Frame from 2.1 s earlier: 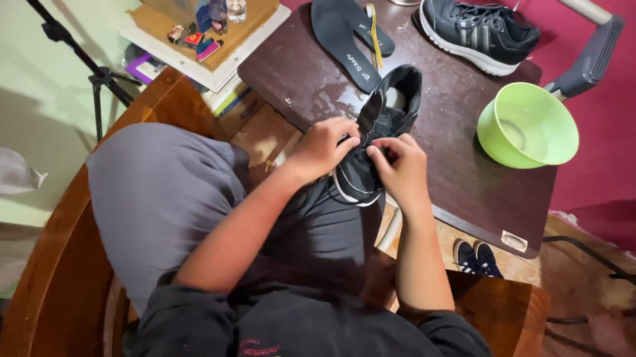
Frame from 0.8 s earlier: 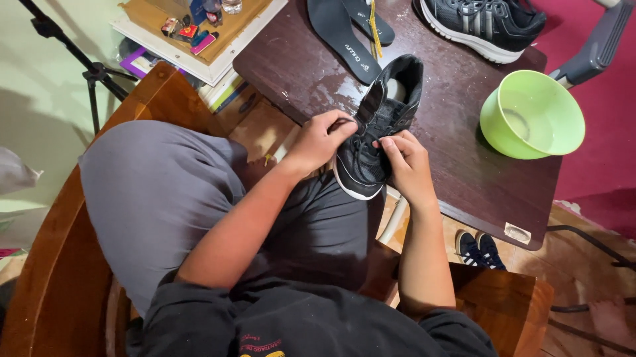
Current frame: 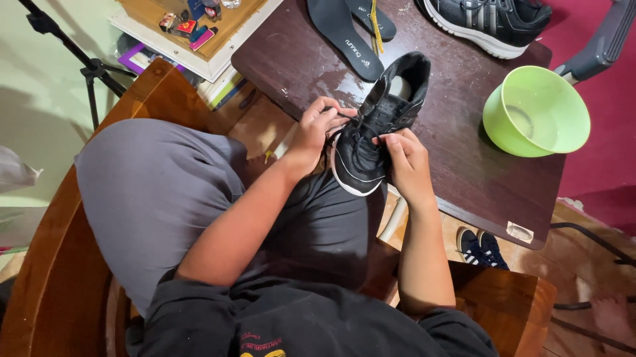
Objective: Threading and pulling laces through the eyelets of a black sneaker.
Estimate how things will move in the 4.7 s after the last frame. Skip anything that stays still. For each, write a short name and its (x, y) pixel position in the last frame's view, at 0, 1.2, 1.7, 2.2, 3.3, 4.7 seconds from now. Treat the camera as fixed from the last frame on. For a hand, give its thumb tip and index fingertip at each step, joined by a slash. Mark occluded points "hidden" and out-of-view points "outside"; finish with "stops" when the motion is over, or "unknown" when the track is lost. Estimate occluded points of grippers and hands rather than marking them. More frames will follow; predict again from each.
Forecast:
black shoelace: (360, 137) (363, 144) (366, 143) (361, 137) (363, 141) (449, 199)
left hand: (334, 109)/(341, 107) (347, 113)/(348, 119) (360, 126)/(355, 127) (336, 114)/(338, 118) (347, 116)/(351, 122) (354, 119)/(363, 112)
right hand: (391, 137)/(376, 140) (392, 137)/(376, 142) (391, 137)/(375, 143) (393, 137)/(378, 146) (386, 138)/(377, 136) (577, 229)/(560, 242)

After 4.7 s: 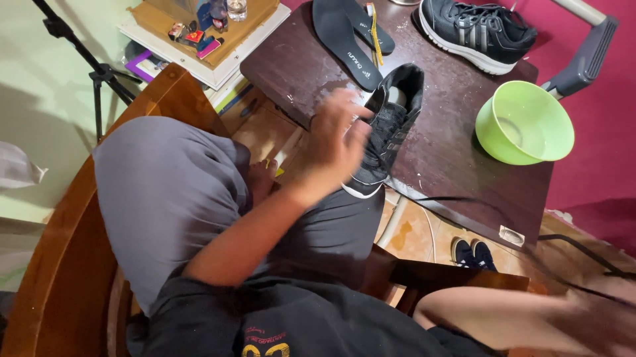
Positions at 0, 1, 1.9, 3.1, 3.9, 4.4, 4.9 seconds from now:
black shoelace: (447, 199) (384, 246) (385, 141) (371, 171) (365, 179) (368, 183) (383, 164)
left hand: (361, 120)/(369, 114) (379, 239)/(416, 246) (281, 131)/(278, 138) (392, 145)/(391, 143) (388, 151)/(384, 146) (393, 156)/(389, 153) (391, 174)/(388, 132)
right hand: (565, 226)/(549, 238) (363, 253)/(347, 283) (445, 191)/(449, 164) (418, 147)/(410, 142) (395, 156)/(402, 157) (407, 161)/(409, 172) (405, 162)/(404, 171)

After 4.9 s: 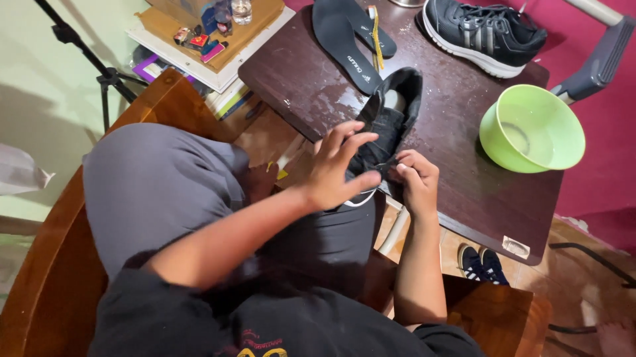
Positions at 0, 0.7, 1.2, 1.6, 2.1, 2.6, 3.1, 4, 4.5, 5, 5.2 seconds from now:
black sneaker with white sole: (384, 133) (376, 136) (374, 133) (375, 132) (372, 135) stops
black shoelace: (376, 169) (358, 162) (348, 164) (341, 135) (360, 150) (358, 147) stops
left hand: (379, 179)/(376, 137) (348, 179)/(325, 140) (304, 180)/(308, 188) (245, 114)/(261, 108) (285, 157)/(276, 154) (347, 195)/(330, 157) (349, 200)/(334, 167) (353, 204)/(339, 176) stops
right hand: (397, 167)/(397, 176) (389, 160)/(394, 159) (390, 157)/(394, 160) (391, 156)/(396, 158) (388, 160)/(391, 162) (391, 169)/(391, 176) (392, 164)/(393, 160) (399, 167)/(397, 165) (387, 158)/(387, 161) (386, 160)/(389, 154) (381, 159)/(384, 153)

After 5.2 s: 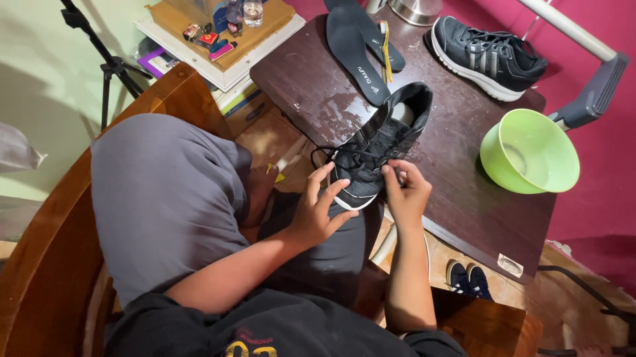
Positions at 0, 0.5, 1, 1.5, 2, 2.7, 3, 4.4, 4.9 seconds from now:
right hand: (386, 168)/(389, 162) (392, 173)/(391, 168) (391, 173)/(390, 171) (394, 179)/(395, 176) (400, 186)/(397, 182) (399, 179)/(398, 172) (397, 177)/(394, 168) outside/(626, 340) unknown

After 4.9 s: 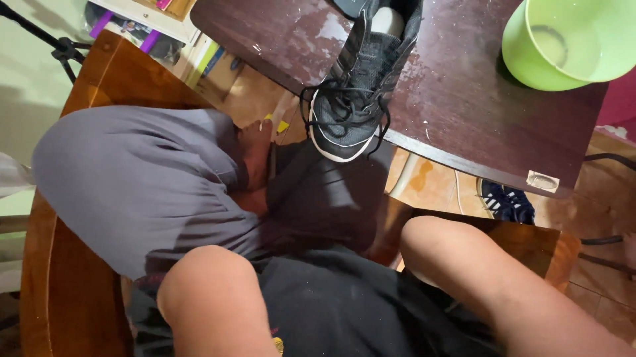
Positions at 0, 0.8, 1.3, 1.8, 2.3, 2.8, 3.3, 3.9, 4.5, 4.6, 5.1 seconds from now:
black shoelace: (347, 103) (344, 105) (353, 99) (356, 96) (363, 97) (361, 96) (361, 97) (357, 100) (361, 97) (360, 98) (354, 96)

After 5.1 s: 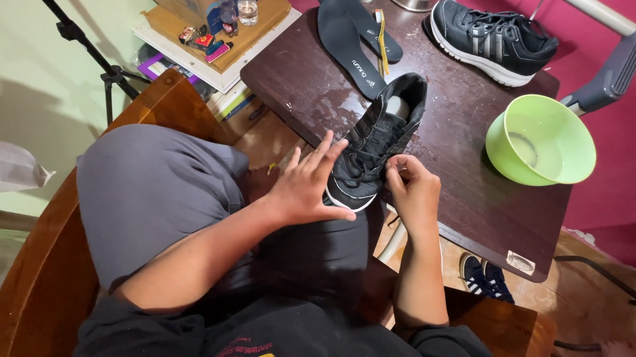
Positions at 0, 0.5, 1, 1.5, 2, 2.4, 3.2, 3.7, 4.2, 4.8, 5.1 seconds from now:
black shoelace: (364, 162) (353, 160) (370, 164) (380, 170) (377, 170) (379, 168) (372, 164) (372, 164) (383, 174) (383, 172) (389, 174)
left hand: (355, 218)/(345, 142) (304, 135)/(305, 131) (365, 211)/(369, 209) (363, 218)/(367, 202) (362, 220)/(368, 203) (362, 218)/(367, 202) stops
right hand: (391, 169)/(389, 166) (392, 167)/(392, 166) (398, 169)/(396, 166) (406, 177)/(405, 175) (391, 170)/(397, 164) (405, 183)/(407, 185) (390, 169)/(395, 171) (390, 170)/(397, 177) (397, 183)/(405, 175) (397, 186)/(401, 189) (400, 204)/(407, 204)

